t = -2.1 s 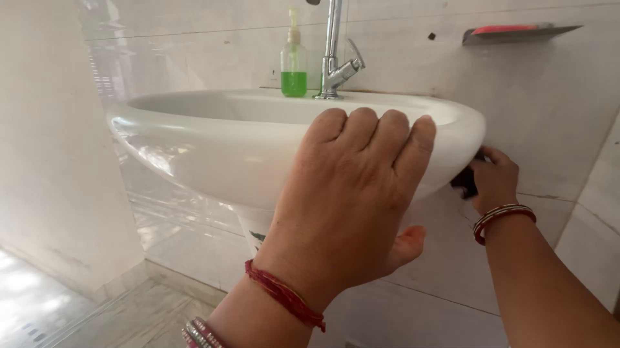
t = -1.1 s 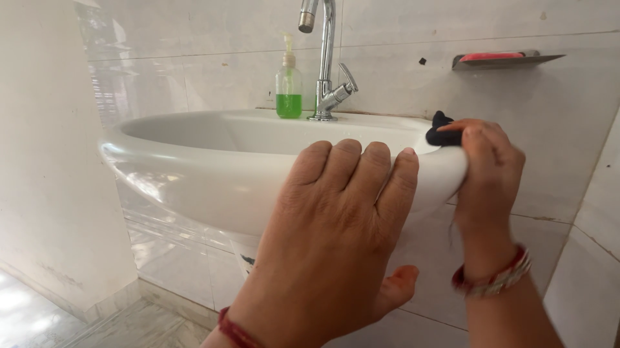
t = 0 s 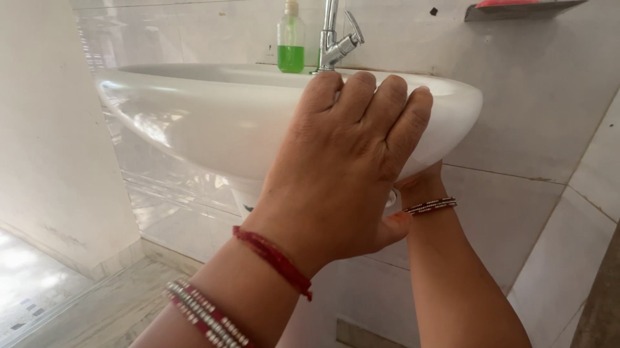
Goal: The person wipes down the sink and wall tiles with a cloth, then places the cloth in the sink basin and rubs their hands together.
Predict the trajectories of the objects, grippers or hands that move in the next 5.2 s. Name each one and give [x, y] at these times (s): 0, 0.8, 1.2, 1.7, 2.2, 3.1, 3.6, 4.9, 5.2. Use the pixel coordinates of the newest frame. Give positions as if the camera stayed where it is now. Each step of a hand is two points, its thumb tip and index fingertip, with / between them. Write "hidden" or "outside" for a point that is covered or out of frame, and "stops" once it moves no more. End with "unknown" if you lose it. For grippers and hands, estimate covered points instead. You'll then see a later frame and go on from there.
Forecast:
black cloth: hidden [406, 178] [353, 190] [282, 206] [206, 223] [273, 163] [310, 129] [114, 97] [105, 96]
left hand: [402, 208]/[411, 85] [406, 196]/[414, 85] [397, 201]/[415, 88] [402, 226]/[392, 154] [206, 244]/[177, 195] [301, 201]/[280, 141] [346, 147]/[353, 110] [105, 85]/[84, 50] [74, 77]/[67, 54]
right hand: [418, 97]/[392, 81] [424, 133]/[392, 109] [386, 154]/[368, 129] [341, 182]/[314, 175] [217, 216]/[193, 227] [319, 97]/[319, 96] [370, 85]/[349, 108] [176, 97]/[219, 104] [167, 95]/[217, 104]

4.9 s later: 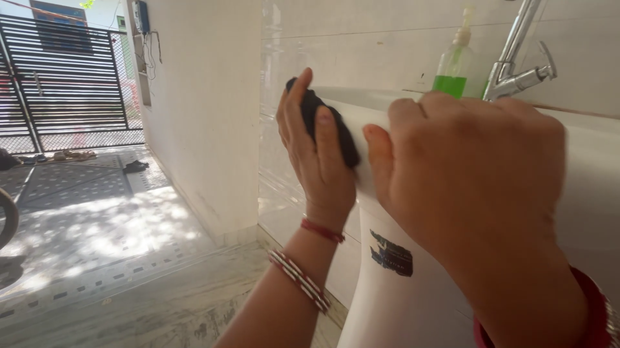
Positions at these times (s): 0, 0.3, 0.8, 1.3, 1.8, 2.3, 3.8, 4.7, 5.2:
black cloth: [321, 121] [301, 115] [337, 134] [316, 126] [345, 178] [370, 130] [406, 158] [313, 140] [301, 133]
left hand: [321, 110]/[310, 77] [288, 97]/[285, 77] [358, 139]/[331, 98] [301, 106]/[297, 84] [318, 154]/[318, 149] [398, 140]/[403, 106] [427, 115]/[408, 137] [310, 107]/[328, 132] [306, 117]/[315, 123]
right hand: [382, 131]/[425, 146] [368, 126]/[418, 144] [376, 129]/[423, 141] [390, 127]/[437, 145] [391, 127]/[437, 142] [405, 115]/[441, 148] [436, 125]/[437, 72] [449, 167]/[451, 166] [432, 165]/[431, 180]

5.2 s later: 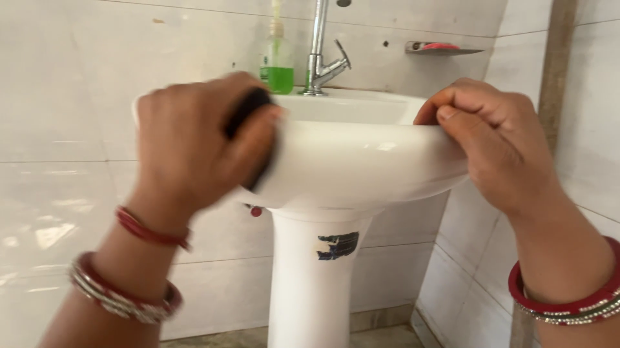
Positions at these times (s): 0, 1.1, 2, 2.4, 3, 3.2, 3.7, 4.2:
black cloth: [252, 130] [431, 162] [410, 187] [404, 194] [360, 196] [404, 193] [330, 198] [343, 192]
left hand: [278, 105]/[259, 112] [387, 117]/[305, 141] [277, 93]/[251, 120] [277, 84]/[239, 118] [289, 89]/[233, 123] [289, 90]/[238, 125] [283, 91]/[238, 123] [281, 94]/[240, 125]
right hand: [452, 113]/[426, 128] [402, 156]/[440, 125] [539, 132]/[503, 106] [457, 161]/[437, 124] [328, 212]/[363, 188] [348, 203]/[443, 180] [307, 232]/[339, 178] [305, 206]/[324, 171]

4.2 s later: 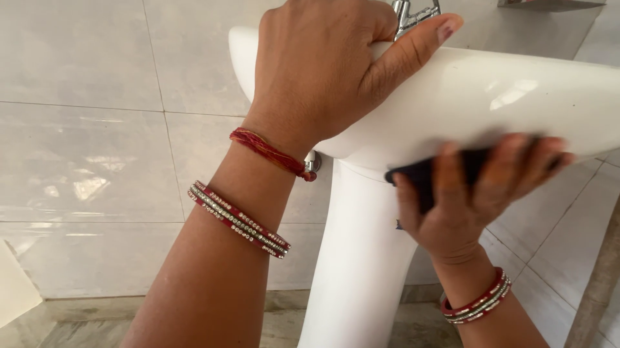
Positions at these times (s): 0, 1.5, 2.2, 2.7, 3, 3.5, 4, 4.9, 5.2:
black cloth: [460, 174] [419, 157] [377, 48] [374, 52] [300, 146] [228, 33] outside [151, 86] [164, 75]
left hand: [453, 30]/[363, 75] [413, 12]/[339, 61] outside/[305, 7] [291, 99]/[236, 20] [274, 95]/[279, 60] outside outside [62, 43]/[41, 27] [71, 44]/[44, 20]
right hand: [399, 185]/[443, 146] [341, 173]/[366, 125] [306, 87]/[285, 34] [301, 87]/[285, 58] [279, 134]/[275, 78] [331, 105]/[372, 29] [388, 83]/[408, 56] [343, 140]/[377, 93] [296, 165]/[288, 149]

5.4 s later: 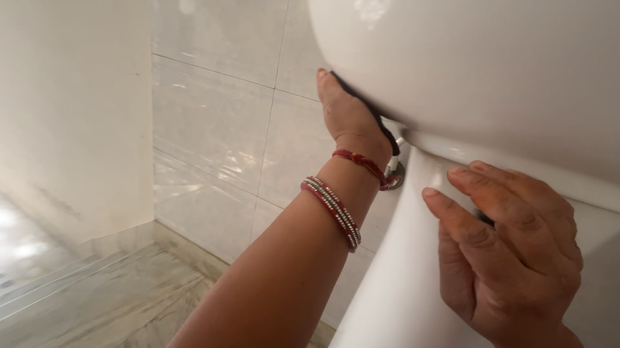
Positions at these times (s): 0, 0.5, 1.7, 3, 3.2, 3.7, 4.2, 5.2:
black cloth: [368, 111] [348, 126] [375, 73] outside outside [410, 26] [433, 32] [437, 56]
left hand: [320, 74]/[333, 67] [337, 85]/[373, 84] [331, 33]/[369, 52] [421, 71]/[426, 36] [413, 42]/[433, 40] [419, 13]/[448, 51] [394, 11]/[442, 46] [387, 33]/[460, 30]
right hand: [443, 205]/[432, 193] [322, 128]/[337, 93] [370, 82]/[397, 46] [356, 8]/outside [372, 5]/[404, 4] [406, 28]/[440, 3] [428, 12]/[453, 17] [437, 26]/[463, 51]

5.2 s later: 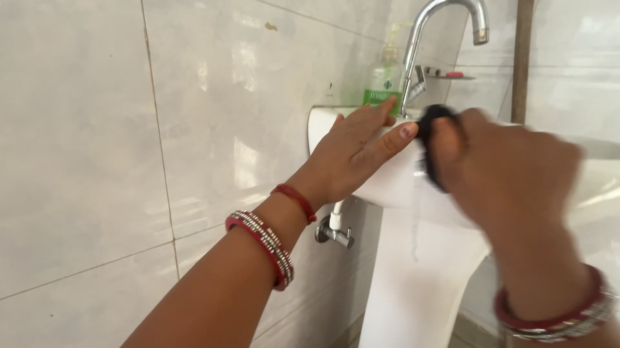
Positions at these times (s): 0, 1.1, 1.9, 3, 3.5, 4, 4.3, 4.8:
black cloth: [436, 140] [310, 102] [297, 127] [303, 168] [314, 163] [323, 182] [318, 176] [329, 197]
left hand: [410, 128]/[391, 95] [282, 112]/[300, 105] [286, 144]/[305, 144] [287, 161]/[289, 153] [304, 149]/[303, 162] [302, 172]/[326, 166] [297, 166]/[321, 163] [316, 181]/[324, 184]
right hand: [449, 120]/[474, 142] [308, 140]/[314, 104] [323, 185]/[302, 144] [342, 194]/[328, 156] [394, 163]/[389, 114] [386, 163]/[382, 113] [390, 164]/[382, 113] [383, 165]/[381, 117]

